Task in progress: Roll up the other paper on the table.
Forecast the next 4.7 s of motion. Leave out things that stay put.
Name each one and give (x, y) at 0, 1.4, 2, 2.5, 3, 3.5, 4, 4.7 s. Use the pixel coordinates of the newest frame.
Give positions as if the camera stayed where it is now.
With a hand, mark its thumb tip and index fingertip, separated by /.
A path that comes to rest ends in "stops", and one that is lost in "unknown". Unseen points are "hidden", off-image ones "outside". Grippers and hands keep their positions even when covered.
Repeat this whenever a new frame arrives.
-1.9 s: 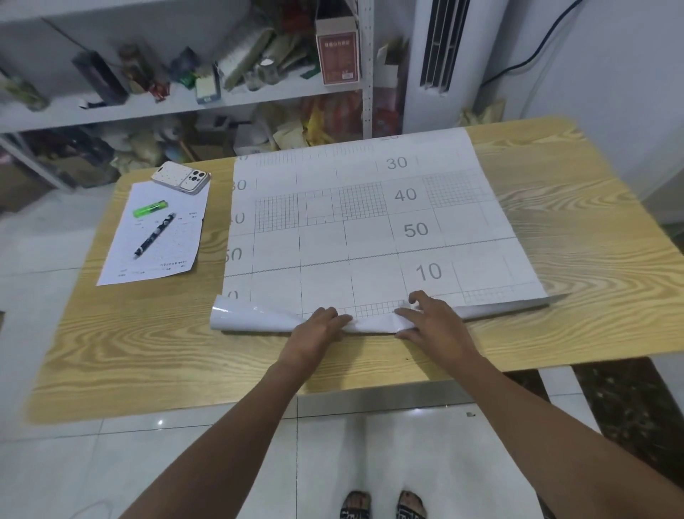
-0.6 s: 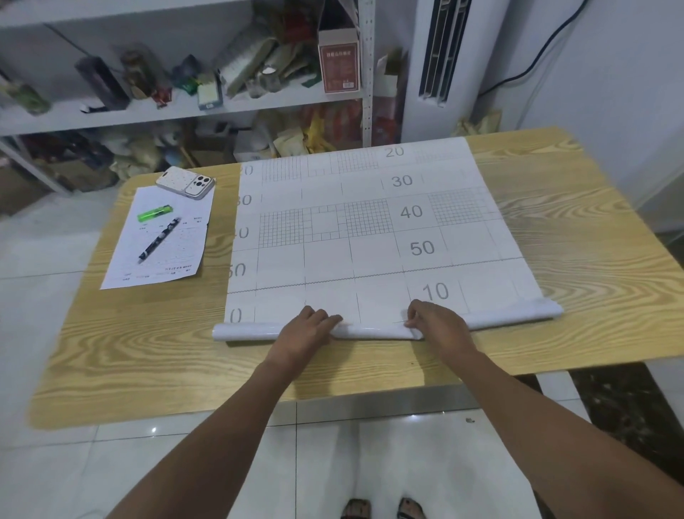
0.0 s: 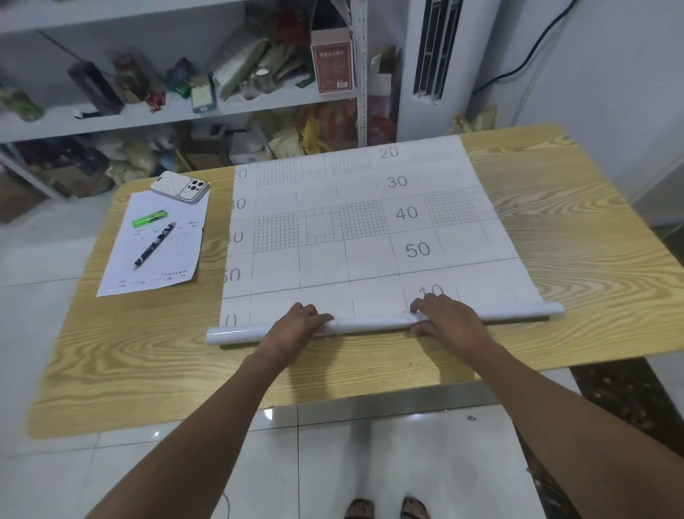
left hand: (310, 326)/(330, 313) (314, 347)/(313, 315) (307, 328)/(310, 313) (302, 336)/(307, 316) (288, 336)/(305, 313) (291, 333)/(305, 308) (297, 334)/(304, 319) (309, 318)/(312, 302)
right hand: (407, 327)/(413, 309) (399, 341)/(409, 320) (404, 325)/(414, 321) (401, 310)/(410, 308) (407, 324)/(412, 299) (410, 309)/(413, 303) (407, 330)/(413, 303) (412, 299)/(413, 294)

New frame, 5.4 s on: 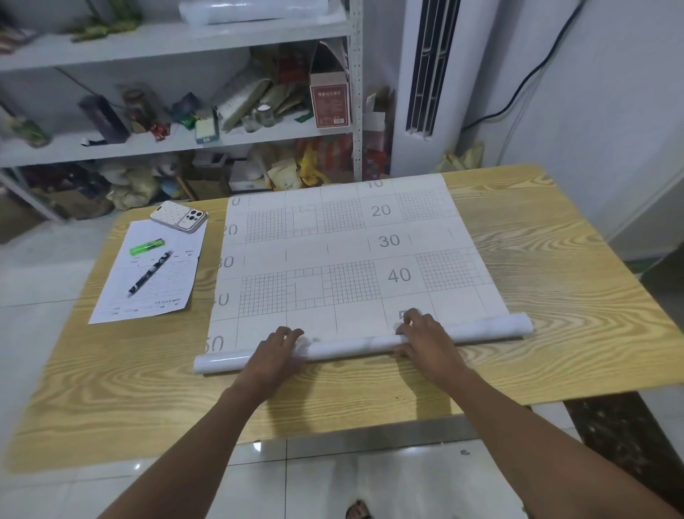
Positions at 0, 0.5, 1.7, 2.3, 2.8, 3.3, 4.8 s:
left hand: (301, 359)/(302, 330) (292, 381)/(298, 357) (281, 386)/(294, 365) (282, 417)/(291, 380) (270, 373)/(288, 361) (274, 402)/(280, 371) (274, 369)/(284, 352)
right hand: (398, 350)/(403, 337) (393, 344)/(396, 321) (394, 371)/(404, 350) (394, 351)/(398, 343) (386, 368)/(396, 344) (386, 352)/(391, 343) (384, 354)/(386, 330)

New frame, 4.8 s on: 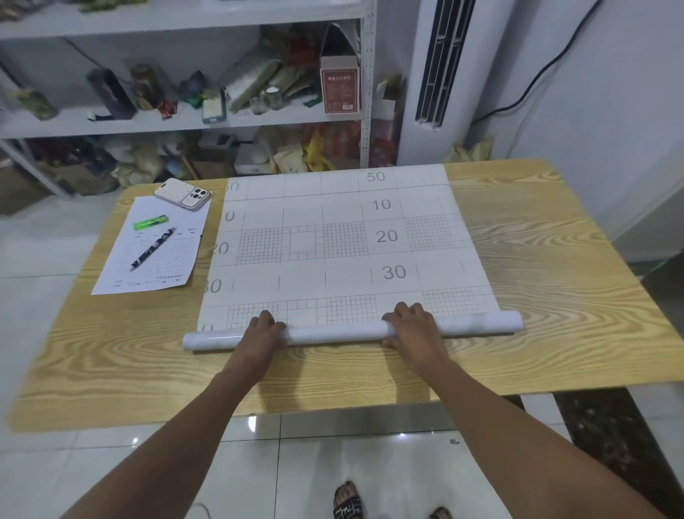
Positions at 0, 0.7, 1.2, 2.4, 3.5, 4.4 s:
left hand: (271, 347)/(281, 331) (281, 346)/(285, 328) (267, 352)/(285, 320) (266, 355)/(282, 340) (273, 350)/(287, 333) (277, 359)/(280, 339)
right hand: (380, 338)/(383, 315) (388, 329)/(390, 321) (394, 366)/(399, 332) (384, 348)/(395, 324) (387, 340)/(397, 319) (390, 350)/(399, 325)

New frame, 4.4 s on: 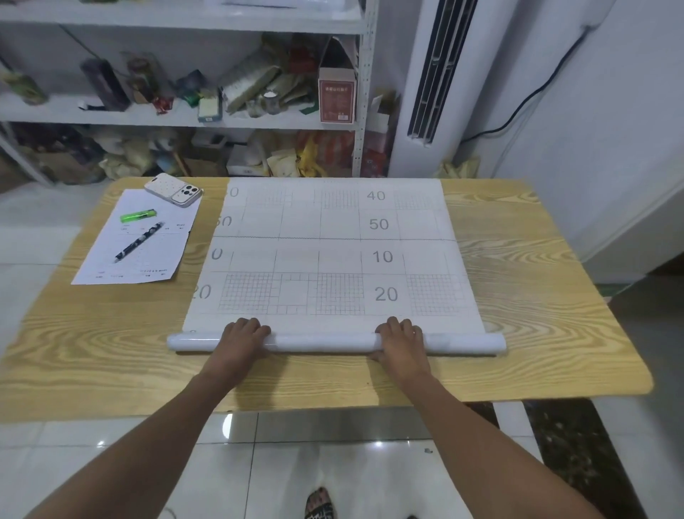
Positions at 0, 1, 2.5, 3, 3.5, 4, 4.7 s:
left hand: (258, 358)/(262, 338) (249, 341)/(272, 316) (269, 375)/(271, 344) (275, 351)/(276, 334) (281, 360)/(274, 340) (273, 355)/(269, 339) (275, 351)/(269, 337)
right hand: (369, 353)/(380, 330) (372, 363)/(384, 335) (385, 343)/(391, 331) (378, 360)/(391, 342) (382, 359)/(393, 338) (384, 352)/(395, 342) (378, 361)/(390, 339)

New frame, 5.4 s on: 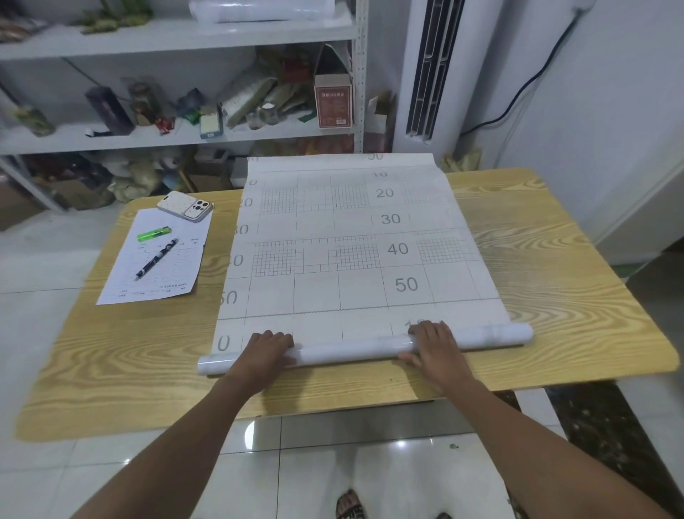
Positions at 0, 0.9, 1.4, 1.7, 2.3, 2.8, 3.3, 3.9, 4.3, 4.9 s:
left hand: (292, 352)/(290, 345) (291, 367)/(288, 350) (286, 350)/(290, 340) (294, 363)/(290, 344) (294, 361)/(291, 345) (271, 369)/(280, 352) (279, 374)/(280, 351) (267, 380)/(280, 352) (284, 384)/(282, 350) (274, 373)/(280, 352)
right hand: (399, 355)/(416, 342) (409, 339)/(413, 333) (406, 367)/(412, 334) (409, 367)/(415, 341) (407, 341)/(406, 328) (394, 353)/(400, 328) (397, 357)/(403, 341) (400, 344)/(405, 332) (403, 343)/(406, 335) (400, 354)/(404, 332)

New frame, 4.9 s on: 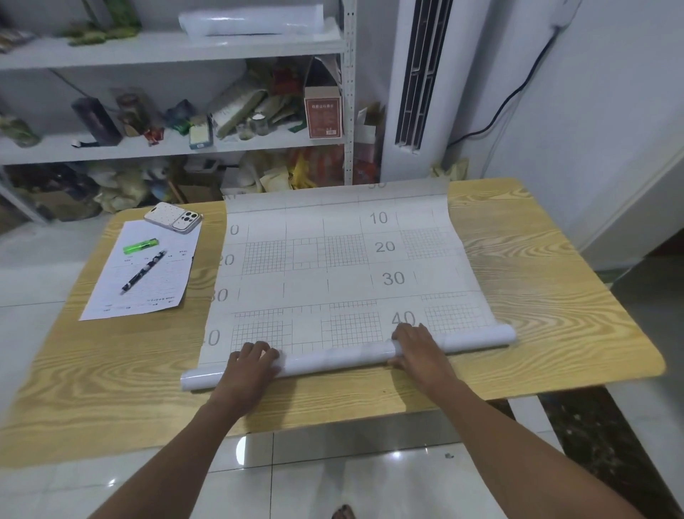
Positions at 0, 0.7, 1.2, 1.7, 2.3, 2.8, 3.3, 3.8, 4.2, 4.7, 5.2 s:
large white grid-printed paper sheet: (342, 285) (342, 290) (344, 291) (342, 292) (348, 295) (342, 298) (342, 301) (343, 301) (348, 305) (349, 312) (352, 317)
left hand: (265, 388)/(271, 365) (274, 381)/(272, 366) (269, 371)/(275, 353) (267, 406)/(270, 366) (251, 397)/(270, 368) (269, 401)/(272, 372) (252, 410)/(273, 365) (268, 400)/(271, 371) (268, 389)/(270, 370) (269, 393)/(275, 367) (273, 377)/(279, 356)
right hand: (393, 365)/(396, 343) (385, 373)/(395, 343) (385, 370)/(393, 335) (390, 358)/(396, 346) (392, 389)/(404, 355) (390, 359)/(389, 337) (391, 367)/(395, 350) (387, 363)/(391, 344) (388, 371)/(390, 349) (390, 355)/(385, 345) (379, 378)/(388, 344)

